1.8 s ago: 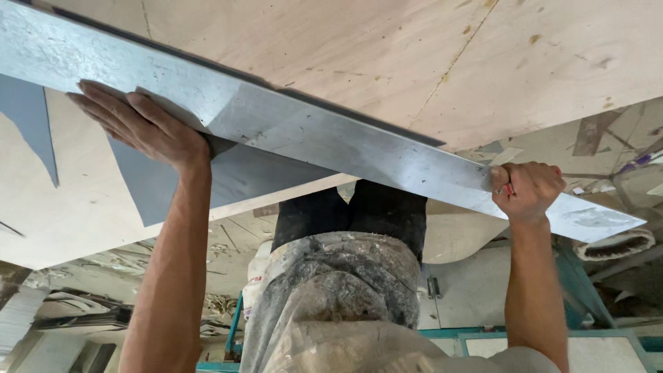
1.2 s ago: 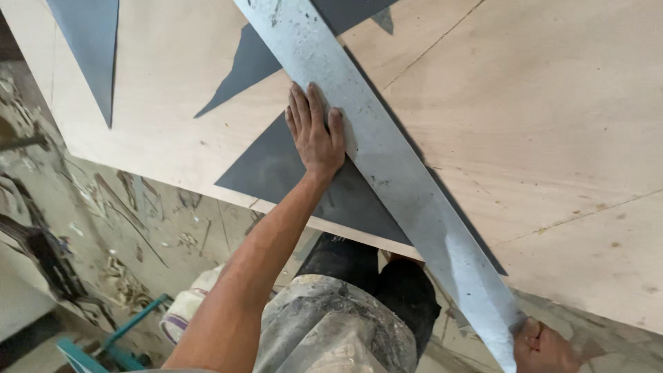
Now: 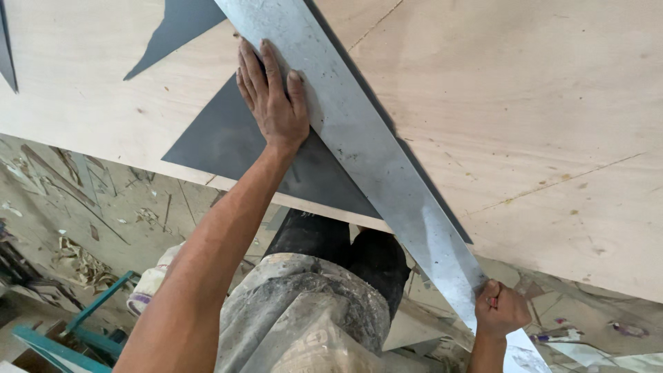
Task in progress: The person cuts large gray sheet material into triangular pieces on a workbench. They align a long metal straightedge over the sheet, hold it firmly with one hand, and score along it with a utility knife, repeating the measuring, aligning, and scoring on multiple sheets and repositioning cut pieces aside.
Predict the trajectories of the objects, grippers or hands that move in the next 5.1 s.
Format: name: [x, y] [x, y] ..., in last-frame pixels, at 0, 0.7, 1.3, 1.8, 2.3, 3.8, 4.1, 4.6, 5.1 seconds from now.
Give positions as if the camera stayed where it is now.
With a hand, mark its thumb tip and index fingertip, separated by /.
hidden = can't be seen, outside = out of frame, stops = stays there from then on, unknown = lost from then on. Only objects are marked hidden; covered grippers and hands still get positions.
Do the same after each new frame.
long metal straightedge: [321, 83] [325, 89] [331, 112] [311, 53] [322, 57] [323, 90] [330, 93] [343, 90] [351, 40]
red utility knife with taped handle: [494, 301] [499, 305] [498, 306] [500, 294] [503, 297] [498, 303] [496, 303] [512, 294] [430, 287]
dark gray triangular sheet: [254, 150] [262, 151] [261, 152] [260, 144] [260, 141] [258, 147] [255, 145] [262, 142] [258, 136]
left hand: [293, 75]/[264, 44] [293, 77]/[263, 45] [275, 80]/[250, 49] [300, 71]/[270, 41] [307, 72]/[278, 42] [292, 78]/[264, 47] [287, 75]/[261, 42] [298, 62]/[270, 35] [390, 73]/[359, 48]
right hand: [496, 277]/[494, 287] [501, 280]/[499, 293] [499, 282]/[499, 294] [498, 272]/[499, 285] [504, 273]/[501, 287] [497, 278]/[497, 287] [497, 277]/[495, 285] [510, 277]/[512, 280] [436, 274]/[441, 254]

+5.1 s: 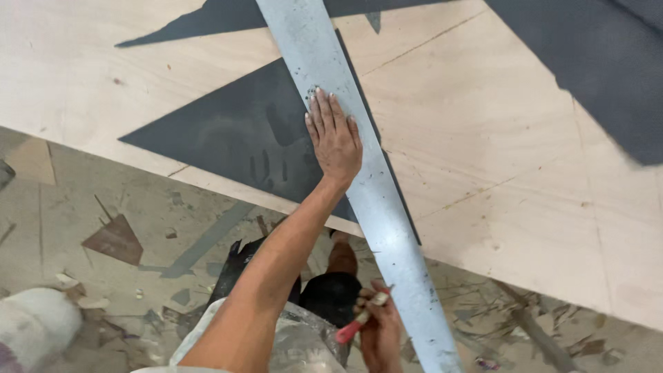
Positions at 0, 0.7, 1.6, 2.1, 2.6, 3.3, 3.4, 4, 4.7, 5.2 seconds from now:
long metal straightedge: [326, 88] [324, 104] [326, 118] [333, 122] [330, 115] [330, 115] [333, 117] [349, 153] [359, 166] [358, 166]
red utility knife with taped handle: [365, 314] [348, 61] [340, 56] [409, 229] [354, 79] [409, 231] [409, 225] [404, 206] [430, 260] [392, 186]
left hand: [351, 119]/[332, 96] [346, 132]/[326, 111] [350, 145]/[333, 124] [349, 148]/[333, 127] [349, 141]/[332, 120] [347, 138]/[329, 117] [347, 140]/[331, 120] [364, 166]/[346, 148] [364, 182]/[351, 163] [364, 183]/[350, 166]
right hand: [371, 300]/[373, 282] [352, 75]/[354, 81] [349, 82]/[364, 90] [408, 247]/[422, 253] [361, 103]/[368, 109] [410, 247]/[422, 251] [408, 238]/[417, 242] [393, 202]/[398, 201] [426, 265]/[430, 263] [391, 206]/[405, 207]

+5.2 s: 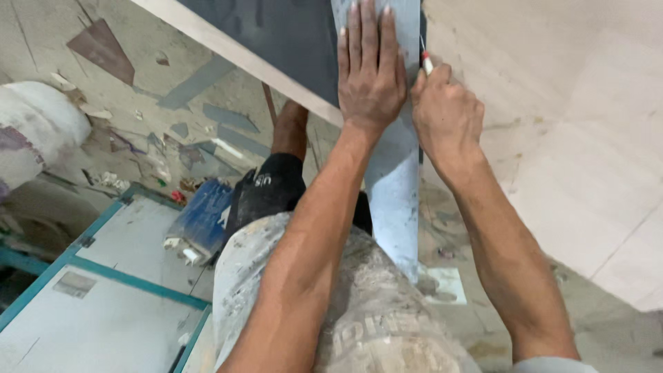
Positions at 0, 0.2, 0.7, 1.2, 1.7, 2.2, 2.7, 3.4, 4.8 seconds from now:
long metal straightedge: [394, 16] [408, 72] outside outside outside outside outside outside outside
red utility knife with taped handle: [428, 66] [424, 206] [501, 126] [477, 86] [476, 115] stops
left hand: [393, 47]/[381, 13] [399, 55]/[386, 24] [393, 38]/outside [403, 15]/outside [405, 14]/outside [399, 27]/outside [396, 40]/outside [411, 41]/[395, 2] outside
right hand: [419, 92]/[437, 98] [422, 197]/[436, 208] [475, 139]/[488, 130] [434, 90]/[458, 73] [406, 91]/[436, 79] [412, 94]/[430, 103] [410, 107]/[425, 105] [421, 36]/[436, 41] outside

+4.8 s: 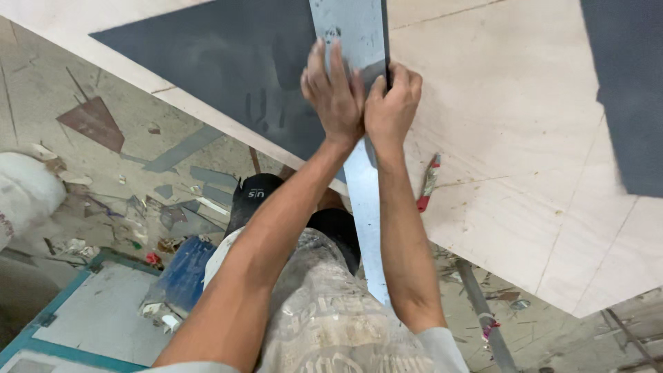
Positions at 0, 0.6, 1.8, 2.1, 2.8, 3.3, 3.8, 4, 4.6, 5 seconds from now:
long metal straightedge: [352, 36] [371, 53] hidden hidden hidden [370, 22] [371, 18] [373, 23] [370, 14] [372, 28]
red utility knife with taped handle: [429, 182] [429, 182] [425, 105] [435, 124] [418, 99] [428, 81] [420, 44] [416, 45] outside [423, 36]
left hand: [358, 70]/[337, 42] [352, 33]/[332, 16] unknown
right hand: [383, 80]/[391, 65] [394, 121]/[408, 108] [438, 116]/[440, 113] [451, 132]/[453, 129] [434, 101]/[451, 100] [455, 70]/[459, 58] [441, 31]/[446, 17] [437, 31]/[444, 17] outside [442, 47]/[449, 53]

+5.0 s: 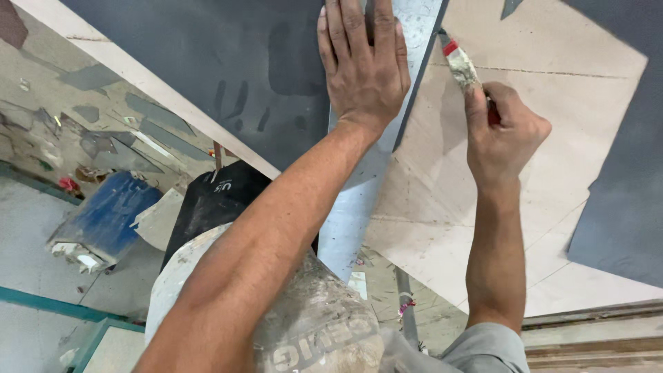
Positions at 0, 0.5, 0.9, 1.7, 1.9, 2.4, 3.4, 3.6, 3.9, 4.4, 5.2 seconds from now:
long metal straightedge: [406, 31] [413, 26] [409, 35] [406, 16] [403, 18] [400, 10] [397, 12] [399, 4] [395, 4] [402, 12] [401, 14]
red utility knife with taped handle: [464, 70] [478, 64] [473, 62] [478, 53] [495, 60] [487, 36] [454, 74] [462, 46] [465, 60] [481, 23] [456, 107]
left hand: [395, 29]/outside [386, 30]/outside [397, 37]/outside [384, 35]/outside [387, 35]/outside [388, 42]/outside [388, 40]/outside [390, 37]/outside [387, 40]/outside [381, 25]/outside [389, 25]/outside
right hand: [476, 83]/[479, 90] [486, 73]/[483, 83] [480, 82]/[479, 97] [489, 57]/[488, 62] [506, 72]/[513, 59] [510, 44]/[520, 28] [469, 89]/[466, 89] [471, 72]/[466, 72] [477, 76]/[482, 79] [488, 33]/[499, 40] [469, 109]/[472, 109]

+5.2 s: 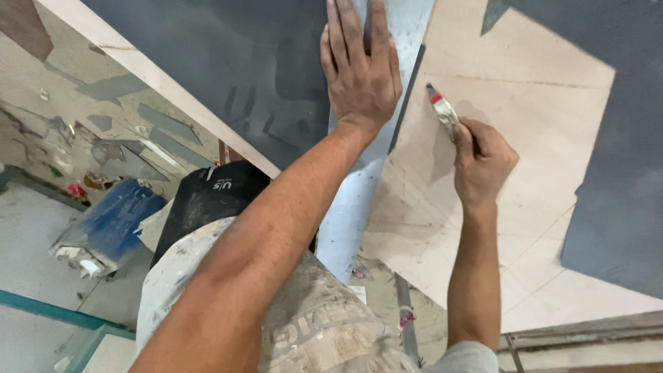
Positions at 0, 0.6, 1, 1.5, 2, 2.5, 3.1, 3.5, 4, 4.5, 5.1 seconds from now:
long metal straightedge: [394, 31] [395, 47] [392, 34] [392, 30] [392, 30] [396, 42] [619, 19] [585, 215] [585, 215] hidden hidden
red utility knife with taped handle: [448, 116] [449, 82] [417, 109] [450, 142] [473, 180] [473, 180] [473, 180] [447, 185] [489, 194] stops
dark gray triangular sheet: [249, 57] [249, 57] [249, 57] [249, 57] [249, 57] [249, 57] [297, 98] [292, 98] [290, 102] [391, 243] [411, 238]
thin gray offcut strip: [407, 98] [407, 98] [403, 106] [426, 63] stops
left hand: [386, 42]/outside [381, 41]/[368, 3] [378, 39]/outside [383, 41]/outside [388, 42]/[374, 1] [378, 49]/outside [233, 96]/[235, 16] [180, 116]/[202, 46] [159, 99]/[165, 28] [281, 189]/[302, 168] [261, 180]/[261, 172]
right hand: [461, 118]/[464, 119] [462, 85]/[476, 85] [421, 121]/[431, 114] [455, 147]/[446, 143] [389, 222]/[418, 231] [335, 247]/[380, 243] [571, 205]/[640, 182] [428, 171]/[441, 163] [330, 186]/[359, 184] [417, 290]/[421, 285] [411, 301]/[413, 298]

